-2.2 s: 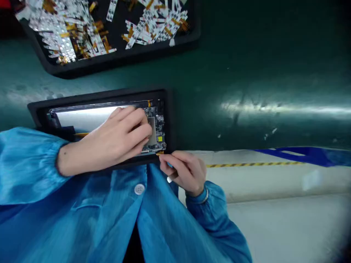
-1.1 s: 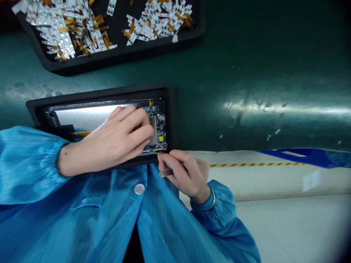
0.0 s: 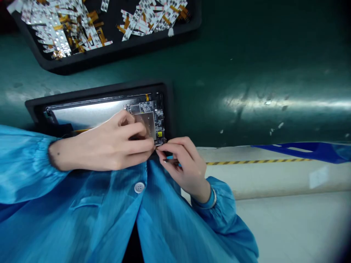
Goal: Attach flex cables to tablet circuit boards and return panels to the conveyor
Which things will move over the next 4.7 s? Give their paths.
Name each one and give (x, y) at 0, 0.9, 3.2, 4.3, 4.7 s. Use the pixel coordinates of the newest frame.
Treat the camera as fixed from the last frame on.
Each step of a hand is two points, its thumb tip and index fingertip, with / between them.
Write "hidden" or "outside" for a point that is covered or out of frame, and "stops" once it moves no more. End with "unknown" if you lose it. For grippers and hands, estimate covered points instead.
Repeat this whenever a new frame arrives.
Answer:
tablet panel in black tray: (100, 124) (108, 151) hidden hidden hidden
tablet panel in black tray: hidden hidden (99, 143) (109, 136) (109, 136)
metal tweezers: (172, 161) (251, 108) hidden hidden (174, 103)
white and orange flex cable: hidden hidden hidden (97, 52) (140, 94)
left hand: (144, 152)/(147, 149) (11, 68)/outside (50, 91)/(70, 97) unknown
right hand: (161, 152)/(160, 151) (241, 105)/(235, 103) outside/(120, 0) unknown

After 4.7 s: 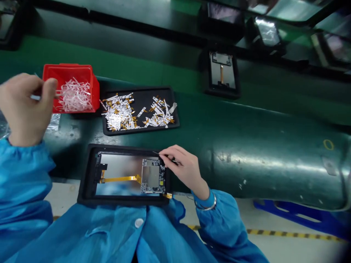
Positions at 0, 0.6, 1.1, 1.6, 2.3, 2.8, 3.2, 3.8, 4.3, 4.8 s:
metal tweezers: (173, 160) hidden hidden (194, 154) (180, 146) (180, 146) (181, 146) (181, 146) (182, 147) (213, 181)
white and orange flex cable: (156, 153) (151, 155) (153, 155) (156, 157) (158, 156) (159, 157) stops
left hand: (54, 84)/(60, 102) (138, 150)/(142, 151) (144, 160)/(149, 161) (148, 157)/(157, 159) (151, 165)/(158, 161) (148, 168)/(159, 163) stops
right hand: (163, 155)/(158, 156) (164, 157)/(154, 157) (162, 160)/(155, 157) (197, 135)/(190, 152) (171, 147)/(179, 144) (169, 147)/(179, 144) (171, 147)/(180, 145) (171, 147)/(179, 145) (171, 147)/(179, 146) (214, 175)/(201, 186)

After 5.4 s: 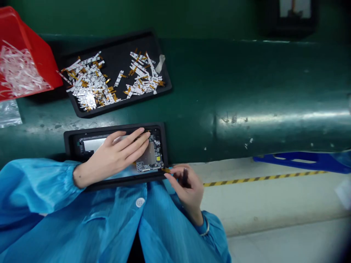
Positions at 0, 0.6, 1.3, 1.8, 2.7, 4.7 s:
tablet panel in black tray: (116, 155) (116, 155) (116, 155) (116, 155) (116, 155) (119, 145)
metal tweezers: (182, 178) (172, 184) (173, 185) (171, 185) (169, 182) (232, 132)
left hand: (134, 150)/(149, 142) (153, 159)/(155, 151) (156, 157)/(154, 157) (144, 157)/(144, 158) (144, 170)/(154, 164) (93, 98)/(97, 92)
right hand: (167, 172)/(170, 173) (162, 174)/(158, 174) (161, 174)/(158, 175) (161, 175)/(158, 175) (159, 173)/(156, 172) (225, 126)/(217, 134)

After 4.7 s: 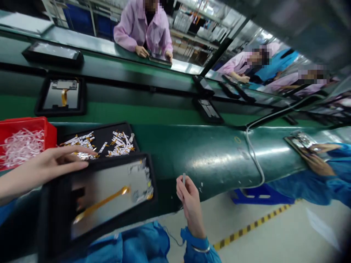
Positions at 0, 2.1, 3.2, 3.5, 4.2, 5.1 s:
tablet panel in black tray: (101, 203) (144, 114) stops
tablet panel in black tray: (61, 95) (79, 233) (91, 221) stops
metal tweezers: (184, 183) hidden (132, 179) (129, 186) hidden (141, 172)
white and orange flex cable: hidden (118, 144) (116, 182) (116, 188) (113, 191) (120, 188)
left hand: (90, 168)/(91, 159) (71, 196)/(68, 195) (65, 167)/(63, 172) unknown
right hand: (178, 179)/(177, 185) (118, 147)/(119, 147) (119, 181)/(115, 183) (121, 184)/(118, 188) (121, 186)/(118, 189) (133, 173)/(131, 181)

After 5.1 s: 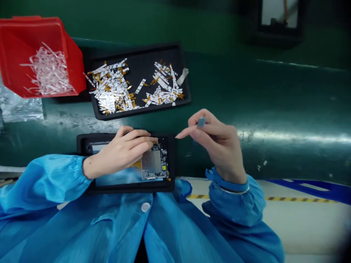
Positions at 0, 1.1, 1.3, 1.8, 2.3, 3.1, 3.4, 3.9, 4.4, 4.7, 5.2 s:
metal tweezers: (199, 128) (182, 125) (182, 125) (182, 125) (183, 125) (214, 167) (182, 192) (178, 193) (172, 192) stops
left hand: (147, 149)/(153, 147) (144, 155)/(159, 150) (145, 156)/(158, 149) (145, 154)/(156, 146) (147, 156)/(156, 149) (142, 155)/(157, 148) (152, 160)/(160, 150) (165, 172)/(160, 170) (162, 169)/(159, 169) (161, 169)/(158, 168) (156, 177)/(163, 173)
right hand: (185, 128)/(177, 137) (169, 129)/(179, 124) (169, 129)/(179, 124) (167, 131)/(176, 125) (166, 132)/(178, 127) (200, 165)/(194, 175) (171, 185)/(173, 183) (172, 183)/(170, 184) (168, 185)/(165, 185) stops

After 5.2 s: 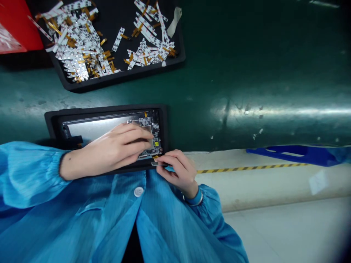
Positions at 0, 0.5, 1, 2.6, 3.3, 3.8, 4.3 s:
tablet panel in black tray: (108, 140) (108, 140) (108, 140) (124, 104) hidden hidden hidden
metal tweezers: (164, 167) (165, 167) (163, 166) (275, 117) (252, 109) (190, 77) (148, 43)
right hand: (159, 160)/(156, 161) (158, 162)/(157, 161) (156, 161)/(155, 159) (260, 112)/(246, 118) (242, 107)/(230, 114) (175, 72)/(172, 81) (132, 59)/(136, 52)

